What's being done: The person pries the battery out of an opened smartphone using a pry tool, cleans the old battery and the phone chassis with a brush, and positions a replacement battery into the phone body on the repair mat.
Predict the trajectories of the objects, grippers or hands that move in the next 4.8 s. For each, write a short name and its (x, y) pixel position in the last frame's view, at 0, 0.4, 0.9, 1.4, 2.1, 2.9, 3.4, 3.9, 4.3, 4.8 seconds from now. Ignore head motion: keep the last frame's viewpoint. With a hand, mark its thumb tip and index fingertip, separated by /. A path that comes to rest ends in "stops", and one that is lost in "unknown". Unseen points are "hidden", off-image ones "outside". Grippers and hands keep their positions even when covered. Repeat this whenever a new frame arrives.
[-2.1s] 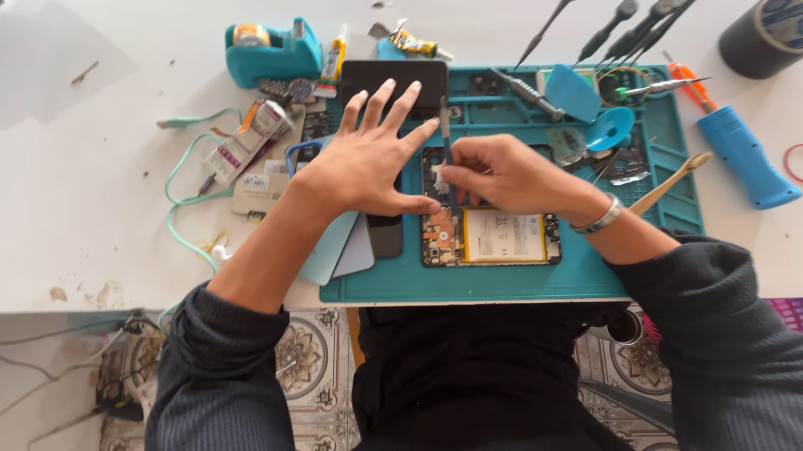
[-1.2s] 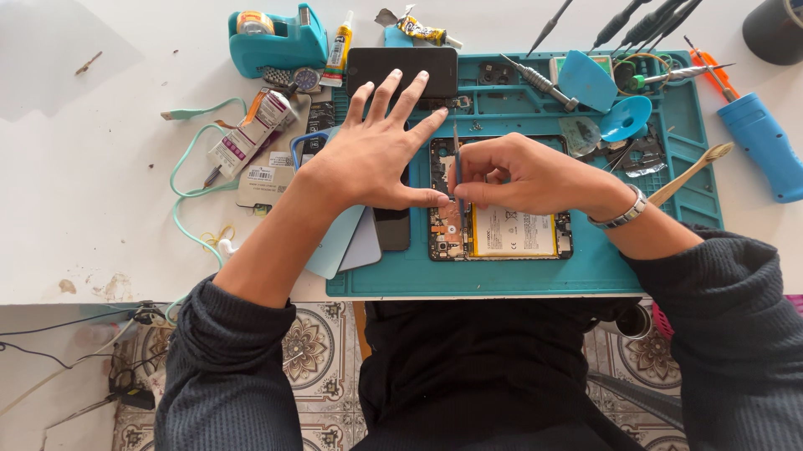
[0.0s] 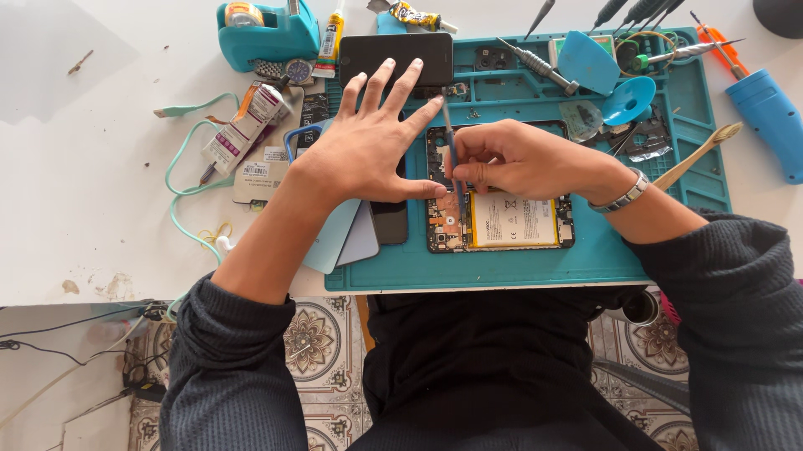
blue-handled metal pry tool: (453, 150) (450, 146) (445, 147) (442, 138) (438, 136) (437, 130) (438, 135) (419, 140) (422, 131) (467, 102)
left hand: (438, 195)/(435, 98) (435, 191)/(432, 94) (432, 190)/(429, 93) (432, 186)/(428, 88) (433, 185)/(424, 89) (428, 180)/(424, 82) (426, 183)/(422, 84) (414, 187)/(407, 92) (408, 190)/(404, 92) (411, 252)/(438, 140)
right hand: (454, 179)/(454, 181) (455, 173)/(450, 179) (447, 176)/(449, 178) (446, 167)/(450, 170) (440, 165)/(457, 169) (438, 159)/(441, 164) (440, 161)/(432, 161) (419, 169)/(428, 169) (421, 159)/(425, 159) (473, 121)/(468, 130)

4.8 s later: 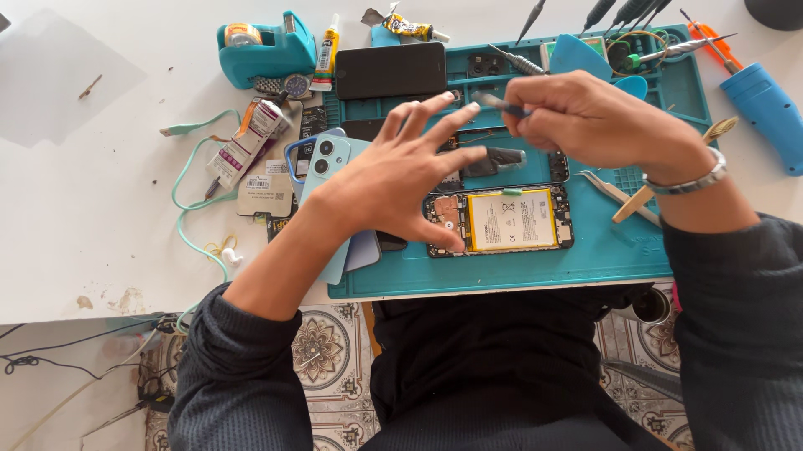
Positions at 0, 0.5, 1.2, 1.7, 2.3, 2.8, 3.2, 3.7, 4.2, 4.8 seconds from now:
blue-handled metal pry tool: (512, 109) (503, 167) (527, 191) (542, 161) (528, 86) (500, 145) (439, 200) (450, 204) (460, 200) (556, 72)
yellow-edged phone battery: (512, 220) (512, 220) (510, 233) (498, 208) (435, 102) (425, 130) (426, 151) (430, 161) (430, 171) (416, 145)
green adhesive pull tab: (512, 192) hidden hidden hidden (485, 96) (452, 156) hidden hidden hidden (518, 116)
left hand: (460, 258)/(483, 148) (450, 268)/(464, 188) (438, 274)/(433, 213) (437, 269)/(463, 192) (427, 105)/(439, 81) (436, 128)/(438, 113) (411, 174)/(449, 146) (412, 185)/(459, 154) (407, 189)/(468, 147) (375, 124)/(430, 129)
right hand: (519, 127)/(513, 136) (508, 204)/(509, 186) (523, 211)/(512, 195) (518, 181)/(512, 169) (481, 108)/(495, 82) (457, 169)/(470, 162) (432, 214)/(443, 208) (439, 221)/(453, 215) (449, 218)/(464, 214) (513, 127)/(532, 120)

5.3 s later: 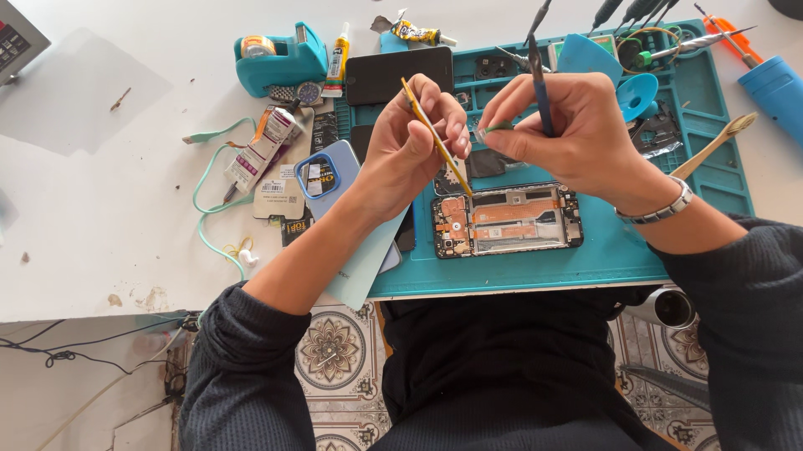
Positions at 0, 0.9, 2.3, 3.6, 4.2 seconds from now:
blue-handled metal pry tool: (540, 85) (498, 185) (532, 195) (524, 166) (520, 161)
green adhesive pull tab: (494, 128) (460, 189) (473, 191) hidden hidden
left hand: (412, 127)/(427, 114) (435, 145)/(442, 127) (354, 160)/(445, 126) (393, 166)/(442, 114) (406, 173)/(444, 113)
right hand: (494, 136)/(496, 125) (467, 198)/(485, 182) (478, 197)/(505, 194) (484, 178)/(496, 174) (484, 176)/(487, 164)

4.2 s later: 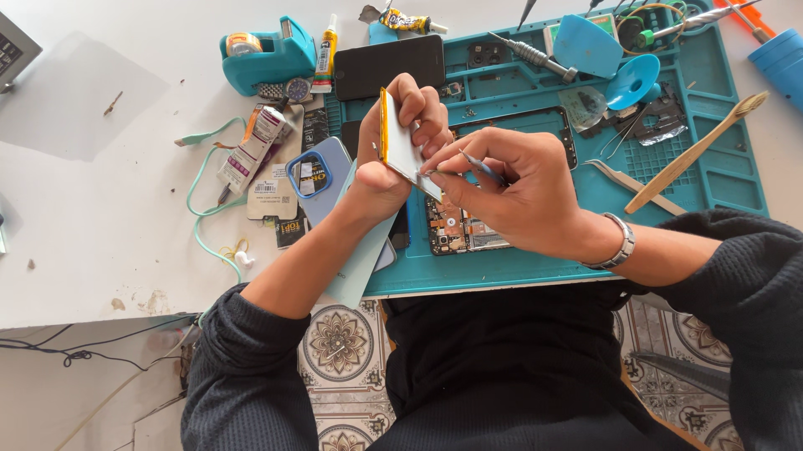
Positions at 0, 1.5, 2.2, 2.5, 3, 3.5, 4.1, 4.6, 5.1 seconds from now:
blue-handled metal pry tool: (484, 169) (475, 180) (468, 172) (465, 175) (456, 181) (454, 184) (457, 190) (435, 224) (440, 301)
yellow-edged phone battery: (404, 145) (397, 143) (393, 146) (394, 146) (392, 147) (389, 148) (387, 149) (381, 145) (379, 175)
left hand: (356, 189)/(407, 121) (349, 192)/(399, 119) (349, 196)/(398, 122) (348, 196)/(397, 123) (345, 197)/(396, 123) (344, 197)/(395, 125) (342, 203)/(393, 127) (330, 188)/(383, 121) (287, 171)/(386, 148)
right hand: (449, 184)/(451, 172) (440, 186)/(444, 175) (439, 184)/(435, 168) (437, 191)/(430, 171) (428, 192)/(426, 174) (427, 194)/(422, 177) (424, 205)/(424, 187) (420, 237)/(412, 207) (411, 284)/(406, 251)

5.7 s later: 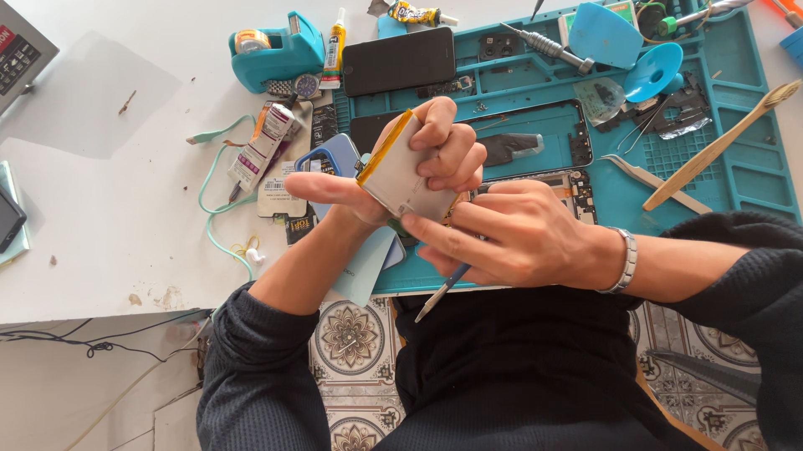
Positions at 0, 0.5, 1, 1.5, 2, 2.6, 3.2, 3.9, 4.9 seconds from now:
blue-handled metal pry tool: (452, 281) (460, 259) (463, 231) (461, 200) (472, 178) (495, 96) (499, 78) (502, 93) (503, 70)
yellow-edged phone battery: (408, 173) (412, 169) (408, 167) (407, 164) (413, 113) (433, 118) stops
green adhesive pull tab: (400, 228) (422, 218) (427, 218) (437, 180) (447, 140) (462, 125) (475, 111) (479, 117) (479, 111)
left hand: (323, 179)/(408, 154) (328, 203)/(415, 149) (337, 212)/(417, 144) (318, 211)/(412, 140) (417, 102)/(408, 98) (448, 103)/(423, 98) (448, 109)/(427, 91) (444, 105)/(429, 87) (426, 98)/(430, 83)
right hand: (427, 251)/(410, 222) (436, 228)/(436, 203) (439, 215)/(445, 196) (437, 201)/(459, 189) (452, 159)/(455, 129) (476, 124)/(481, 115) (484, 113)/(486, 120) (488, 119)/(486, 119) (489, 108)/(488, 118)

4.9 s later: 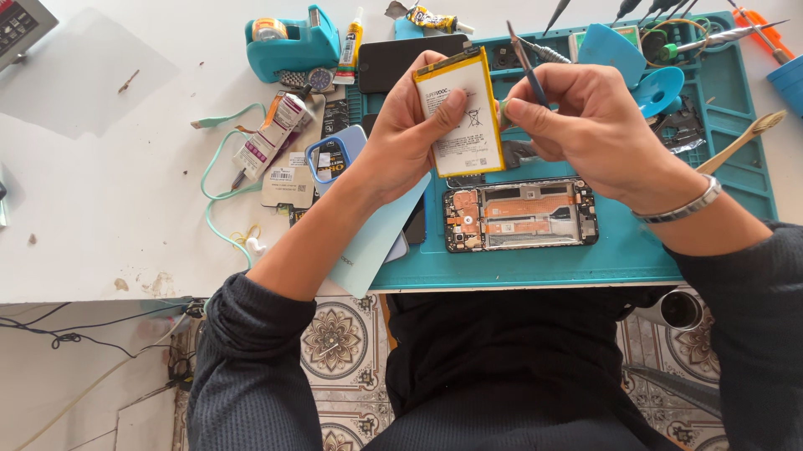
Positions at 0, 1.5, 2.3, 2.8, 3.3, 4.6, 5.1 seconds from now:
blue-handled metal pry tool: (529, 73) (557, 77) (557, 72) (555, 87) (536, 94) (518, 104) (522, 121)
yellow-edged phone battery: (459, 114) (467, 115) (462, 108) (459, 104) (461, 110) (452, 109) (445, 98)
green adhesive pull tab: (502, 110) (508, 114) (507, 112) (504, 108) (501, 117) (493, 105) (485, 96)
left hand: (454, 93)/(456, 80) (467, 95)/(461, 82) (466, 89)/(458, 68) (469, 88)/(445, 74) (475, 90)/(451, 73) (434, 63)/(450, 68) (448, 72)/(441, 59)
right hand: (513, 108)/(510, 118) (517, 117)/(521, 119) (519, 113)/(517, 113) (518, 109)/(519, 110) (510, 123)/(519, 126) (514, 108)/(527, 108) (511, 132)/(532, 125)

